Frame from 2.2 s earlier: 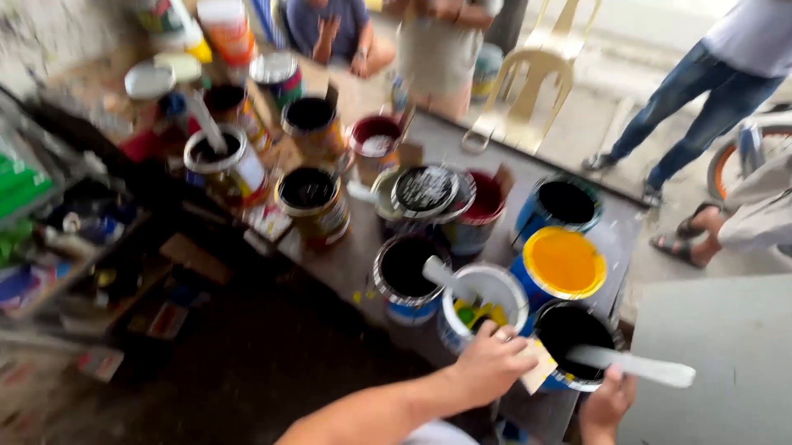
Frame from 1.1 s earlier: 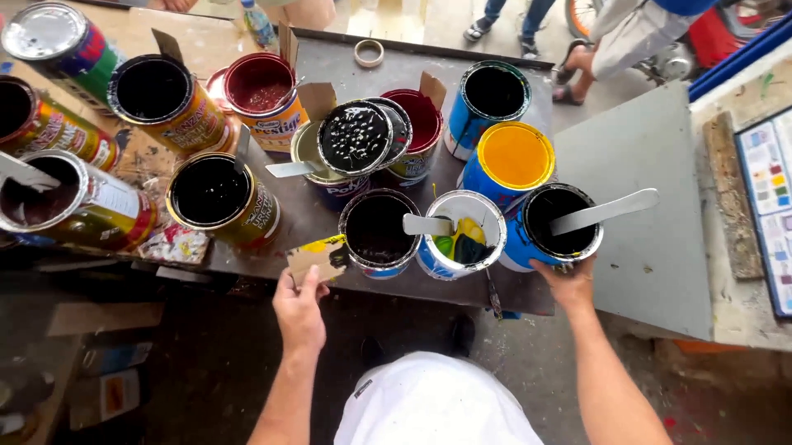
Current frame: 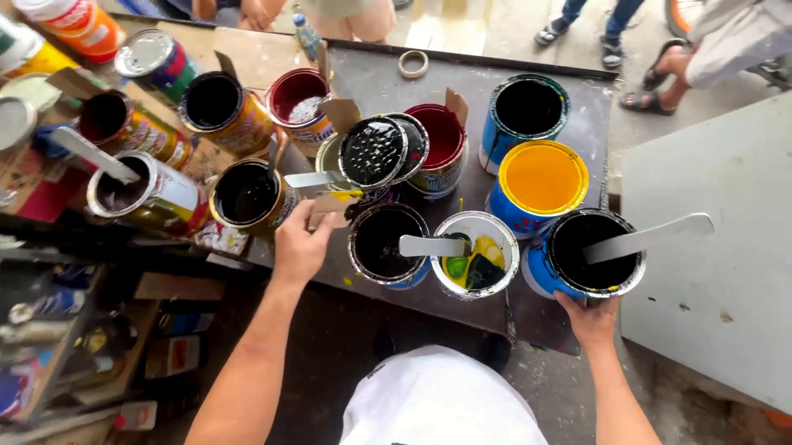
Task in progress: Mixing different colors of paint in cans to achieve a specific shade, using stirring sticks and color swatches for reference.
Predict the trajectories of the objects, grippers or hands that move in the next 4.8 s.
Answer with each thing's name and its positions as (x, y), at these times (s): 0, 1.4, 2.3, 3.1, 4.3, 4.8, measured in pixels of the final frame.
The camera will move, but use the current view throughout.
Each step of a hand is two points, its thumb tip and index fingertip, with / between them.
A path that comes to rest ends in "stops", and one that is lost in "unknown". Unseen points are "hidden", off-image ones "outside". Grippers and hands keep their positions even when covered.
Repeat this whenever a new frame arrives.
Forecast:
paint-stained cardboard scrap: (332, 208) (329, 252) stops
blue can of black paint with a spatula: (585, 256) (574, 241) (566, 228) stops
white-rimmed mixing can of grey paint: (474, 256) (474, 256) (474, 256) (453, 283) (456, 280) (456, 275)
metal stirring spatula: (432, 246) (432, 246) (432, 246) (472, 246) (456, 264) (471, 260)
left hand: (337, 216)/(331, 207) (467, 309)/(451, 310) (440, 278)/(423, 268) (456, 321)/(407, 260) (458, 318)/(414, 254) (458, 318)/(413, 255)
right hand: (552, 291)/(612, 264) (536, 266)/(596, 251) (521, 296)/(533, 287) (486, 213)/(467, 239) (460, 227)/(445, 262) (469, 233)/(464, 270)

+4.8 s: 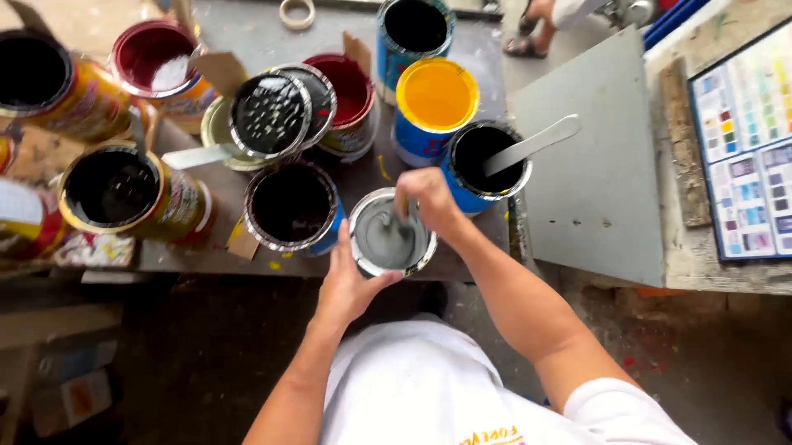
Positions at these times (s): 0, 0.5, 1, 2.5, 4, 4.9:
metal stirring spatula: (403, 215) (387, 232) (392, 213) (407, 230) (397, 235) (430, 222)
right hand: (398, 186)/(399, 225) (383, 201)/(384, 237) (390, 193)/(396, 228) (427, 172)/(414, 220) (388, 216)/(402, 247) (403, 226)/(416, 245)

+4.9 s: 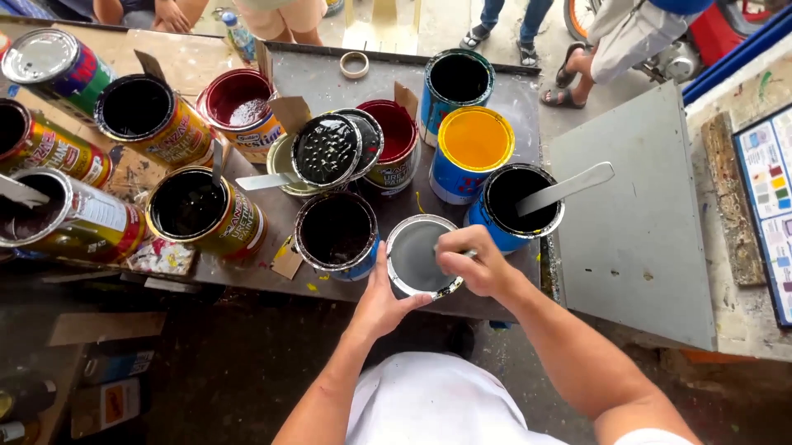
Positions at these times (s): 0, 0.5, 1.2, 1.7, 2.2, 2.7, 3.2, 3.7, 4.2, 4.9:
metal stirring spatula: (460, 256) (436, 254) (432, 231) (429, 259) (430, 264) (445, 246) (460, 235) (428, 222) (449, 241) (430, 247)
right hand: (435, 257)/(447, 276) (422, 226)/(435, 258) (478, 172)/(447, 191) (422, 235)/(418, 268) (431, 236)/(430, 280) (444, 263)/(456, 284) (525, 176)/(488, 195) (408, 212)/(409, 229) (491, 202)/(461, 222) (432, 226)/(426, 257)

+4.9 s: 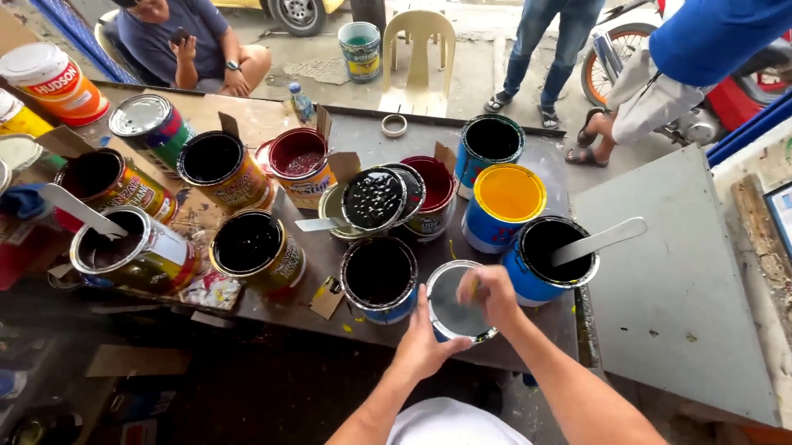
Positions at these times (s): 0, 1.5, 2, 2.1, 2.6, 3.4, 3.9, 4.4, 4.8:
metal stirring spatula: (473, 292) (477, 272) (513, 250) (505, 256) (484, 271) (464, 292) (503, 270) (481, 283) (474, 300)
right hand: (475, 272)/(468, 301) (464, 243)/(470, 274) (534, 224)/(510, 255) (561, 197)/(534, 219) (463, 262)/(469, 273) (450, 300)/(468, 329) (540, 279)/(526, 308) (500, 246)/(484, 280) (463, 281)/(471, 315)

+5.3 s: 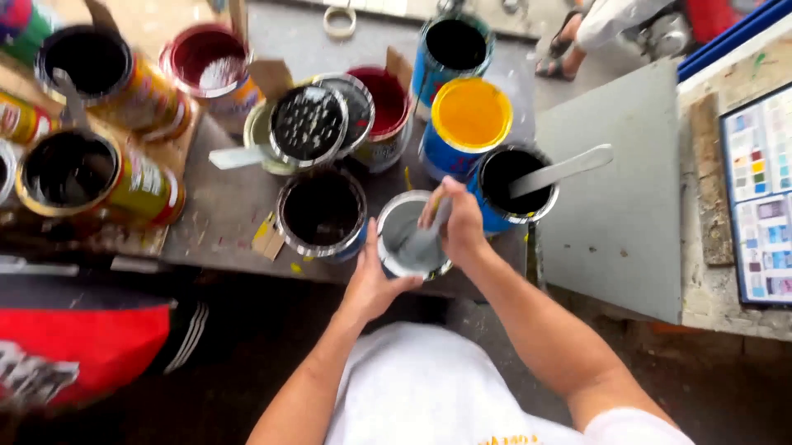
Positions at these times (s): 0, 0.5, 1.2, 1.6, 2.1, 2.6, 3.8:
metal stirring spatula: (432, 222) (447, 239) (422, 229) (462, 237) (437, 218) (431, 232) (427, 218)
right hand: (445, 179)/(432, 218) (510, 188)/(476, 207) (404, 228)/(419, 247) (541, 187)/(514, 209) (440, 193)/(437, 227) (416, 206)/(433, 237) (427, 184)/(424, 221)

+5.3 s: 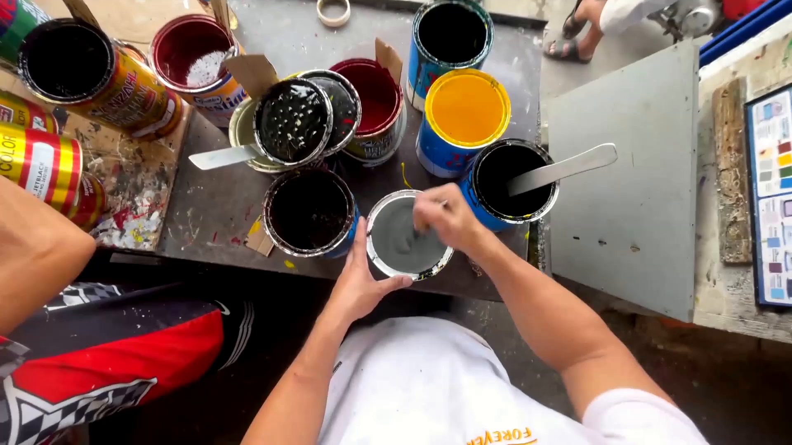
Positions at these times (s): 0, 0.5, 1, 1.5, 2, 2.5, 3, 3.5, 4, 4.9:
metal stirring spatula: (421, 226) (439, 192) (439, 192) (439, 192) (439, 192) (439, 192) (439, 192) (439, 192) (421, 235) (447, 226)
small white swatch card: hidden hidden hidden hidden hidden outside (457, 413) (472, 341) (405, 329) (365, 301)
left hand: (412, 278)/(359, 218) (416, 291)/(365, 236) (383, 303)/(377, 288) (354, 339)/(344, 333) (390, 372)/(372, 368) (386, 366)/(375, 357) (456, 409)/(473, 395) (462, 332)/(458, 326) (394, 334)/(387, 338) (354, 305)/(349, 306)
right hand: (413, 204)/(421, 231) (449, 149)/(452, 117) (487, 413)/(483, 415) outside outside outside (462, 426)/(463, 412) (554, 267)/(540, 255) (428, 220)/(407, 251) (449, 200)/(440, 230)

